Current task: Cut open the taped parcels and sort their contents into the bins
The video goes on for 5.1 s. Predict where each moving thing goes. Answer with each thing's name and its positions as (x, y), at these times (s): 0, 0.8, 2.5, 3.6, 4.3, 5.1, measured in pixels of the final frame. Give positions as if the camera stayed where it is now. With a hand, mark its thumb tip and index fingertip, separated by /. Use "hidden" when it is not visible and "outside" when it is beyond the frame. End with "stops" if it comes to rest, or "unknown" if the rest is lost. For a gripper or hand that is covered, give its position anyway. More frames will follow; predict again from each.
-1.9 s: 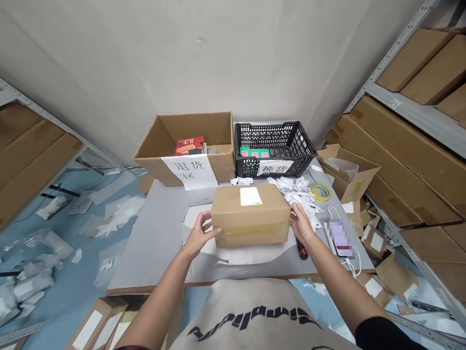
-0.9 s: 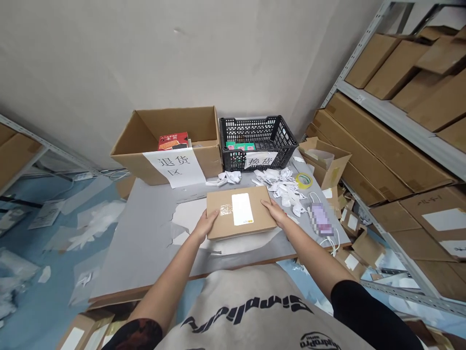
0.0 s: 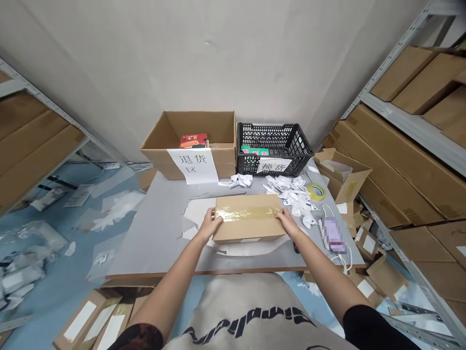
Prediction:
left hand: (222, 215)/(219, 209) (225, 210)/(220, 210) (227, 209)/(216, 197) (223, 212)/(218, 210) (221, 217)/(215, 211) (217, 200)/(209, 197)

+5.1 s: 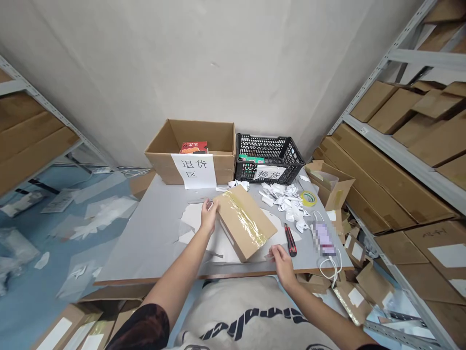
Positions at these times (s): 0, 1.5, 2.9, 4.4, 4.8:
left hand: (218, 202)/(209, 199) (234, 209)/(233, 201) (237, 216)/(233, 207) (225, 236)/(226, 218) (236, 226)/(227, 217)
right hand: (273, 240)/(270, 240) (268, 204)/(262, 203) (263, 207)/(258, 209) (269, 216)/(266, 218) (262, 227)/(262, 218)

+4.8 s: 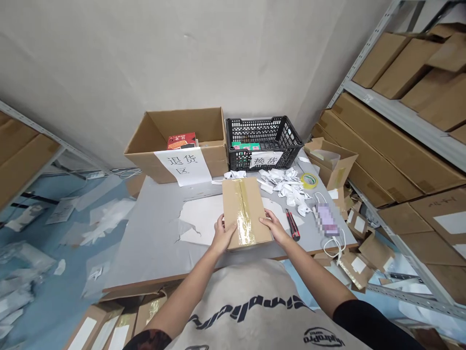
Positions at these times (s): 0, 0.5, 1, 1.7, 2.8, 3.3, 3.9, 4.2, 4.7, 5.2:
red and black utility knife: (292, 225) (292, 221) (265, 213) (251, 205) (251, 198) (218, 211) (215, 212) (223, 209) (243, 206) (263, 200)
left hand: (234, 222)/(225, 213) (238, 225)/(227, 212) (239, 225)/(226, 212) (233, 230)/(219, 220) (218, 217)/(214, 205) stops
right hand: (261, 220)/(261, 210) (290, 227)/(294, 224) (262, 214)/(263, 213) (256, 214)/(258, 208) (257, 205)/(254, 201) (228, 213)/(225, 209) (230, 210)/(228, 209) (238, 207)/(235, 206) (256, 203)/(254, 203) (272, 199)/(269, 199)

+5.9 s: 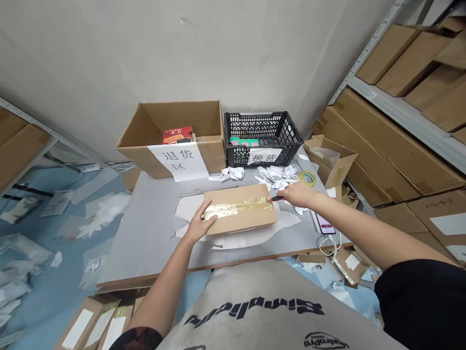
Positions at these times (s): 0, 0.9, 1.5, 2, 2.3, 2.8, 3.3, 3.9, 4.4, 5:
red and black utility knife: (278, 198) (303, 203) (286, 206) (284, 203) (283, 203) (291, 215) (288, 212) (286, 211) (291, 213) (284, 212)
left hand: (216, 215)/(211, 201) (217, 213)/(213, 200) (265, 224)/(266, 202) (264, 227)/(267, 207) (271, 211)/(270, 198) (266, 201)/(265, 188) (266, 200)/(265, 190) (266, 199)/(265, 190) (266, 199)/(266, 191) (270, 208)/(268, 192)
right hand: (286, 196)/(282, 197) (305, 206)/(301, 203) (279, 211)/(283, 207) (276, 210)/(281, 204) (276, 207)/(280, 204) (290, 209)/(285, 204) (286, 205)/(281, 198) (285, 205)/(280, 198) (287, 207)/(280, 201) (283, 211)/(284, 201)

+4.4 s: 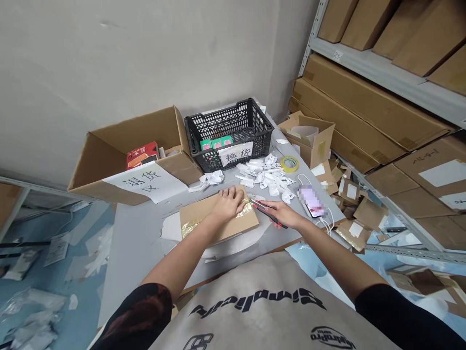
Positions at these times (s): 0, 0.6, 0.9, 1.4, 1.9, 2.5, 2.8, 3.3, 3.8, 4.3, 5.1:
red and black utility knife: (269, 212) (262, 212) (264, 220) (269, 222) (271, 218) (272, 218) (269, 217) (268, 215) (268, 214) (268, 214) (270, 223)
left hand: (242, 203)/(242, 193) (246, 212)/(242, 195) (247, 221)/(247, 209) (252, 231)/(247, 214) (253, 230)/(247, 211) (251, 231)/(248, 213) (254, 227)/(247, 216) (254, 229)/(246, 222) (255, 229)/(248, 219) (255, 230)/(249, 221) (256, 229)/(248, 224)
right hand: (263, 207)/(258, 200) (260, 212)/(262, 199) (261, 221)/(264, 207) (265, 226)/(267, 212) (269, 220)/(270, 215) (268, 218)/(266, 207) (269, 218)/(263, 205) (269, 216)/(262, 204) (268, 219)/(262, 205) (269, 219)/(261, 206) (270, 226)/(263, 212)

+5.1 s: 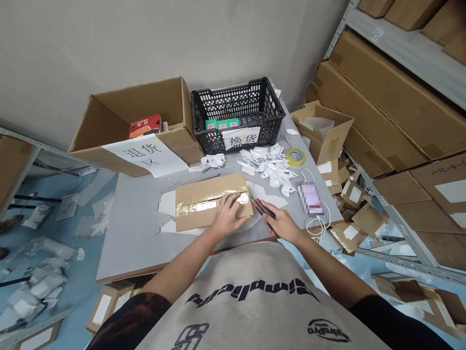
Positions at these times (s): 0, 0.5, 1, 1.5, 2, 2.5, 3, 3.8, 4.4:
taped cardboard parcel: (213, 201) (214, 199) (214, 202) (214, 201) (216, 202) (212, 200) (212, 201) (209, 194) (188, 203)
red and black utility knife: (265, 213) (273, 210) (266, 208) (265, 207) (267, 212) (267, 196) (250, 183) (230, 206) (211, 228)
left hand: (250, 217)/(242, 210) (249, 217)/(242, 203) (247, 222)/(245, 194) (247, 222)/(247, 194) (247, 221)/(247, 195) (241, 221)/(237, 192) (188, 220)/(178, 210) (201, 205)/(189, 192) (197, 195)/(185, 181)
right hand: (264, 216)/(260, 202) (272, 214)/(269, 199) (265, 212)/(261, 197) (265, 208)/(260, 195) (266, 214)/(259, 201) (263, 202)/(270, 186) (241, 191)/(248, 184) unknown

